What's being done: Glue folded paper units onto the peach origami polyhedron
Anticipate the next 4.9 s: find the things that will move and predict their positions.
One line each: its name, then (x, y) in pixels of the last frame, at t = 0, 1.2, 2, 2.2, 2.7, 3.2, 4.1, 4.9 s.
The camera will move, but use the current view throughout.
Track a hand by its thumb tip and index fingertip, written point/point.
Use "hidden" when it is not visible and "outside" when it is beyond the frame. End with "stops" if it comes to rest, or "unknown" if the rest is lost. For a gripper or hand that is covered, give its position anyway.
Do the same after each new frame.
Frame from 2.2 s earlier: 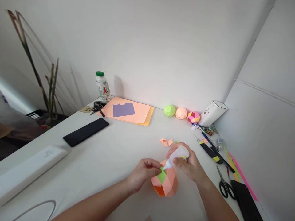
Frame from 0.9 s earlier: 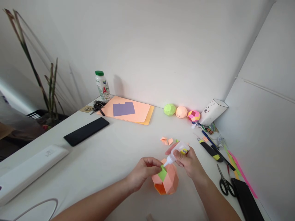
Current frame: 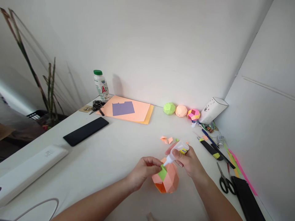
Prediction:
right hand: (172, 148)/(168, 154) (170, 152)/(169, 156) (169, 157)/(169, 155) (170, 157)/(169, 156) (170, 160)/(169, 157) (169, 161)/(169, 158) (170, 164)/(171, 160) (169, 166)/(170, 159)

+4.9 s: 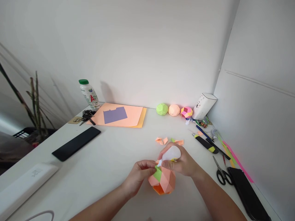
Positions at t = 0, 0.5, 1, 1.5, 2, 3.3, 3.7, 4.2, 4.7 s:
peach origami polyhedron: (163, 179) (162, 180) (163, 179) (162, 179) (162, 178) (161, 176) (162, 173) (162, 169) (161, 170)
small white glue bottle: (171, 155) (171, 155) (171, 155) (174, 147) (191, 139) (195, 145) stops
left hand: (158, 169)/(156, 171) (157, 169)/(157, 171) (157, 169)/(156, 172) (156, 169)/(155, 171) (156, 170)/(155, 174) (159, 176)/(158, 187) (160, 179)/(160, 189) (158, 181)/(162, 185) (154, 173)/(159, 155)
right hand: (161, 166)/(161, 159) (161, 166)/(161, 159) (162, 168)/(164, 161) (174, 143)/(168, 150) (192, 143)/(189, 136) (164, 188)/(162, 173) (164, 183)/(163, 175) (167, 176)/(162, 175) (159, 176)/(161, 168)

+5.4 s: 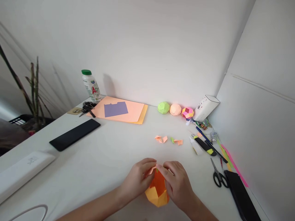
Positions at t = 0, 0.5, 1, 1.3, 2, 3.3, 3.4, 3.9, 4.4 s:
peach origami polyhedron: (158, 187) (155, 200) (155, 201) (155, 201) (156, 202) (156, 199) (156, 198) (156, 201) (155, 203)
left hand: (150, 172)/(158, 174) (150, 178)/(148, 181) (151, 180)/(149, 185) (149, 179)/(148, 184) (150, 180)/(148, 184) (154, 185)/(161, 181) (153, 184)/(160, 181) (152, 182)/(156, 187) (151, 184)/(151, 188)
right hand: (170, 173)/(155, 165) (164, 178)/(154, 174) (163, 175)/(159, 178) (163, 176)/(158, 178) (163, 175)/(157, 178) (164, 177)/(157, 178) (165, 176)/(157, 178) (165, 176)/(155, 175) (165, 177)/(156, 177)

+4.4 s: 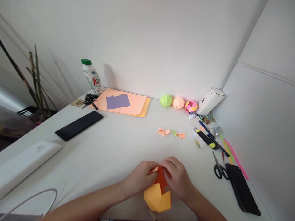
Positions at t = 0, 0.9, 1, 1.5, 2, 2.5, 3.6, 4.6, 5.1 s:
peach origami polyhedron: (158, 191) (158, 180) (158, 178) (159, 175) (159, 178) (158, 181) stops
left hand: (154, 174)/(154, 178) (149, 168)/(160, 161) (148, 167)/(161, 160) (150, 166)/(162, 159) (148, 169)/(161, 160) (150, 170)/(160, 164) stops
right hand: (168, 168)/(159, 168) (166, 173)/(160, 176) (166, 175)/(160, 177) (167, 174)/(161, 173) (167, 170)/(161, 170) (167, 169)/(160, 171) (165, 169)/(159, 170) (165, 170)/(160, 172) (164, 171)/(161, 172)

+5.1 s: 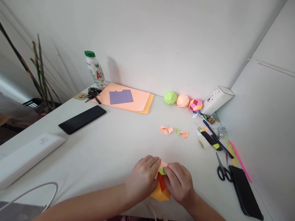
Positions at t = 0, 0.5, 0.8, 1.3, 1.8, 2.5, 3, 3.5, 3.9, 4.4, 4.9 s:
left hand: (153, 168)/(163, 164) (151, 168)/(162, 165) (151, 170)/(162, 167) (153, 170)/(159, 174) (153, 170)/(158, 174) (153, 170)/(159, 172) (152, 169)/(161, 168) (155, 167)/(163, 160) stops
right hand: (167, 171)/(164, 171) (168, 169)/(162, 169) (168, 169)/(162, 170) (167, 169)/(162, 169) (167, 169)/(162, 173) (166, 171)/(161, 173) (167, 172)/(162, 173) (166, 174)/(162, 175) (165, 177)/(162, 177) stops

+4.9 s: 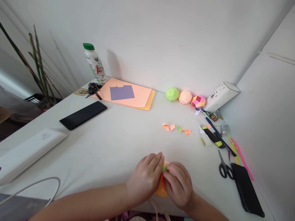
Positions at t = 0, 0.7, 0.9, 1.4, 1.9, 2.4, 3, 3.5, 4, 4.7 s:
peach origami polyhedron: (162, 179) (166, 173) (167, 175) (168, 176) (168, 178) (167, 174) (171, 176) (177, 176) (178, 172) (170, 164)
left hand: (159, 165)/(166, 159) (155, 161)/(169, 152) (157, 163)/(171, 154) (157, 165)/(172, 158) (156, 164)/(171, 157) (156, 162)/(171, 152) (160, 168)/(168, 148) (172, 193)/(169, 150) (172, 188)/(170, 149) unknown
right hand: (168, 174)/(162, 174) (169, 176)/(173, 167) (176, 173)/(173, 167) (178, 177)/(172, 172) (177, 174)/(170, 171) (177, 168)/(171, 162) (183, 171)/(179, 164) (183, 164)/(181, 160) (179, 161)/(179, 156) (172, 146)/(172, 153)

